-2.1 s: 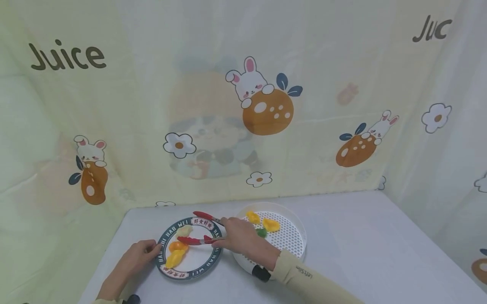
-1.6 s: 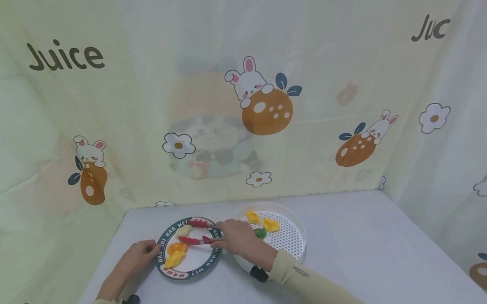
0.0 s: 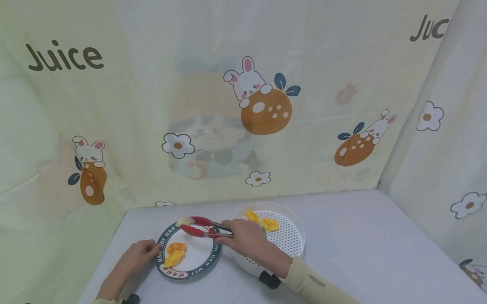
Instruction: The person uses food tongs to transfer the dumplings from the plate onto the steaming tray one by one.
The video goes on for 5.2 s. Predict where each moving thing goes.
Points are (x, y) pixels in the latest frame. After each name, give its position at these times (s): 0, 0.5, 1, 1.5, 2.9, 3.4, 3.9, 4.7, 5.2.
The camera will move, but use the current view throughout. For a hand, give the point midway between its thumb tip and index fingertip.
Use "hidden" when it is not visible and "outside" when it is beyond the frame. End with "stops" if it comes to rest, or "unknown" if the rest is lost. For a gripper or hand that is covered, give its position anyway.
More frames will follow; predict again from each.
red-tipped metal tongs: (211, 229) (220, 233) (233, 237) (251, 235) (276, 252) (275, 230) (269, 230) (225, 247) (207, 265)
pale cream dumpling: (185, 221) (195, 225) (207, 226) (222, 223) (250, 246) stops
right hand: (228, 234) (237, 237) (249, 241) (266, 241) (293, 255) (293, 235) (287, 234) (244, 250) (226, 267)

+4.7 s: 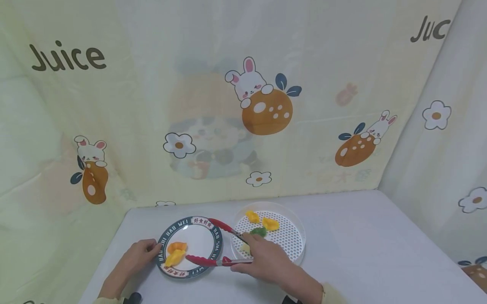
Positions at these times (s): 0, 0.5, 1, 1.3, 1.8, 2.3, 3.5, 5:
red-tipped metal tongs: (226, 247) (208, 264) (204, 261) (205, 258) (203, 255) (204, 254) (217, 237) (266, 235)
yellow dumpling: (175, 258) (175, 258) (176, 254) (180, 250) (181, 246) (181, 242) (192, 225) (244, 224)
right hand: (244, 250) (226, 267) (221, 263) (222, 264) (220, 259) (221, 260) (234, 244) (280, 241)

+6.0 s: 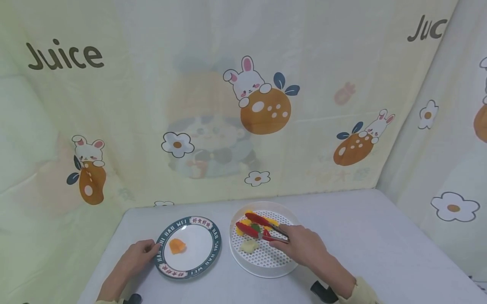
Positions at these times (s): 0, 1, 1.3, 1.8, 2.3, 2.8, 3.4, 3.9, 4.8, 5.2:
red-tipped metal tongs: (264, 231) (246, 228) (240, 230) (228, 236) (208, 248) (199, 250) (198, 251) (199, 250) (209, 242) (223, 244)
orange dumpling: (177, 246) (177, 246) (177, 246) (177, 246) (177, 246) (177, 246) (179, 243) (180, 241) (189, 232) (201, 234)
right hand: (280, 235) (265, 234) (258, 237) (245, 239) (226, 250) (217, 252) (214, 256) (215, 254) (226, 247) (239, 251)

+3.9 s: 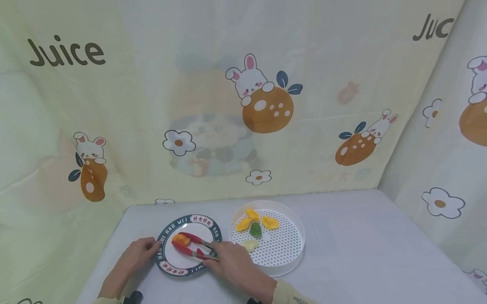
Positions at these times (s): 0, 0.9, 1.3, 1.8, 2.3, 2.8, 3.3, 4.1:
red-tipped metal tongs: (200, 248) (209, 240) (224, 243) (239, 243) (266, 236) (291, 241) (291, 243) (232, 251)
orange dumpling: (181, 240) (190, 231) (202, 233) (216, 230) (243, 224) (269, 232) (269, 238) (269, 239)
right hand: (215, 252) (227, 246) (239, 250) (254, 250) (281, 244) (306, 248) (306, 248) (256, 252)

